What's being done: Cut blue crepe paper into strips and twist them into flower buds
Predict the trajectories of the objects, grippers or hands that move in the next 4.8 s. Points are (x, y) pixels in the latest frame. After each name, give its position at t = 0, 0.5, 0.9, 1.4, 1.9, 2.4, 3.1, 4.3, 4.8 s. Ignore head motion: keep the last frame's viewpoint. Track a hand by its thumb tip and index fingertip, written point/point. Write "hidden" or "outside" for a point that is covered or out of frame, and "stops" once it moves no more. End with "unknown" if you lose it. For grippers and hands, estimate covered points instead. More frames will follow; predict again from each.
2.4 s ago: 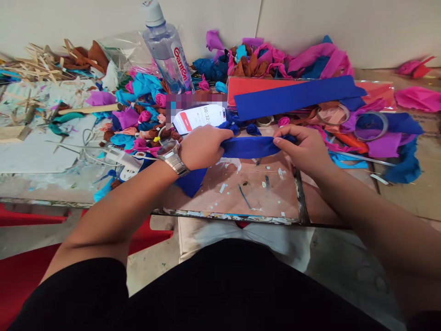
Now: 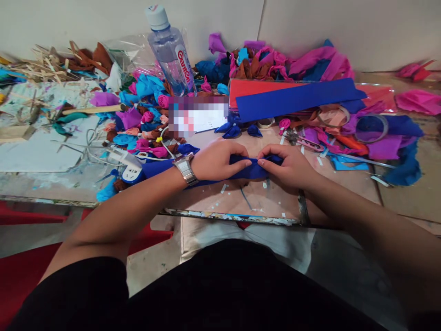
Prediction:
blue crepe paper strip: (234, 171) (224, 181) (225, 182) (219, 184) (216, 187) stops
left hand: (250, 163)/(246, 167) (250, 167)/(245, 173) (251, 168)/(245, 174) (248, 169)/(243, 174) (250, 168)/(240, 175) (249, 171)/(241, 175) (253, 168)/(240, 176) (233, 172)/(244, 175) (252, 164)/(242, 172)
right hand: (257, 162)/(258, 164) (255, 166)/(252, 167) (254, 168)/(251, 167) (253, 168)/(252, 168) (253, 167)/(250, 165) stops

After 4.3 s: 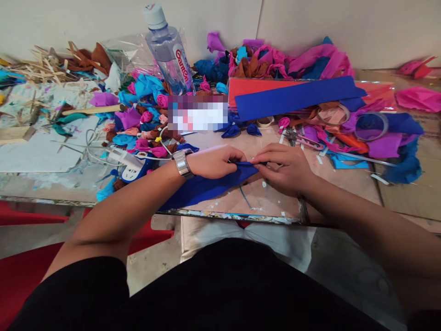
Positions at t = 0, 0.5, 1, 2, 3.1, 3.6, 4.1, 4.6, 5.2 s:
blue crepe paper strip: (212, 186) (212, 186) (212, 184) (215, 186) (243, 177) (244, 177) (240, 179) (218, 185) (218, 186)
left hand: (233, 171)/(243, 174) (252, 163)/(241, 171) (252, 162)/(245, 170) (250, 162)/(247, 167) (252, 163)/(250, 165) (252, 164)/(250, 166) (250, 164)/(248, 167) (249, 165)/(247, 169) (252, 166)/(248, 171)

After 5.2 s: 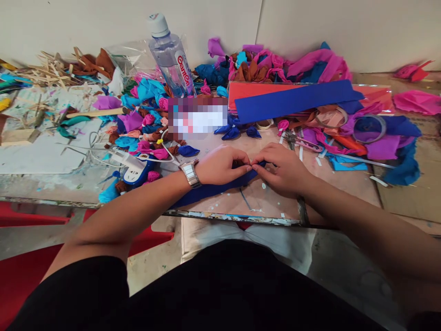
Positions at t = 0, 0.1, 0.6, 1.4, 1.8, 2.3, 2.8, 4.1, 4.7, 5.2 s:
left hand: (251, 168)/(247, 173) (251, 167)/(247, 172) (252, 169)/(249, 170) (247, 163)/(245, 168) (246, 164)/(245, 168) (247, 165)/(244, 171) (247, 168)/(241, 173) (233, 165)/(240, 170) (246, 165)/(242, 172) (250, 161)/(240, 171)

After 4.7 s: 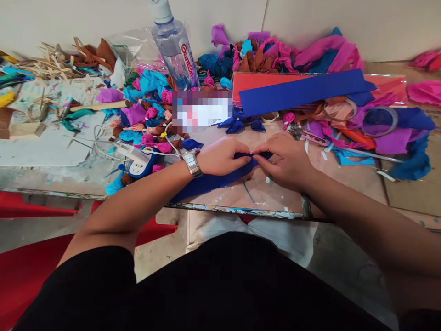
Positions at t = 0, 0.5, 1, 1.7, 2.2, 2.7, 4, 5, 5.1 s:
blue crepe paper strip: (218, 179) (217, 179) (218, 179) (223, 180) (246, 169) (248, 171) (223, 177) (238, 156) (242, 159)
left hand: (251, 159)/(246, 166) (255, 154)/(244, 165) (254, 154)/(244, 164) (251, 157)/(247, 163) (253, 157)/(247, 163) (254, 161)/(250, 164) (253, 155)/(248, 162) (230, 146)/(232, 147) (237, 150)/(238, 151)
right hand: (255, 156)/(252, 155) (255, 157)/(250, 157) (255, 156)/(252, 155) (255, 157)/(253, 157) (256, 157)/(256, 158) (256, 157)/(256, 159) (256, 155)/(254, 155) (263, 150)/(261, 150) (261, 153)/(258, 152)

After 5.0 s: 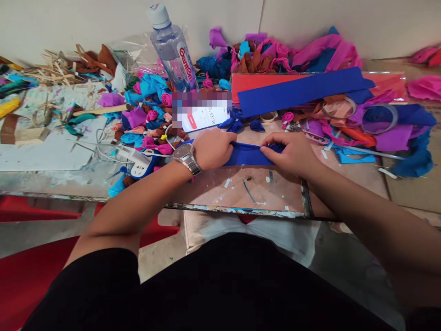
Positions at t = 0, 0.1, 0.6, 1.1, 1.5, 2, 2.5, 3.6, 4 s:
blue crepe paper strip: (238, 156) (242, 159) (244, 163) (244, 164) (245, 165) (244, 164) (232, 173) (223, 176) (222, 173)
left hand: (229, 147)/(231, 148) (236, 151)/(238, 151) (246, 154)/(244, 159) (249, 155)/(248, 159) (252, 157)/(250, 160) (246, 154)/(246, 158) (249, 157)/(248, 161) (249, 160)/(244, 166) (236, 156)/(245, 161)
right hand: (262, 150)/(261, 150) (260, 152)/(258, 152) (256, 155)/(254, 154) (253, 157)/(251, 156) (255, 156)/(254, 158) (258, 152)/(255, 149) (255, 155)/(252, 155) stops

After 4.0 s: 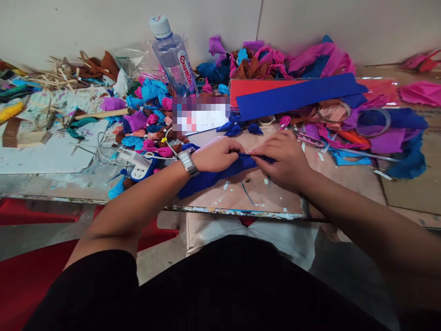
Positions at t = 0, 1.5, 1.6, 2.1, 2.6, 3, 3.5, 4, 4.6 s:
blue crepe paper strip: (220, 175) (220, 176) (220, 176) (240, 169) (245, 166) (244, 163) (245, 163) (247, 164) (249, 163)
left hand: (234, 158)/(244, 163) (249, 156)/(245, 163) (249, 157)/(245, 163) (250, 156)/(246, 161) (250, 156)/(249, 159) (249, 160)/(249, 160) (248, 158)/(248, 160) stops

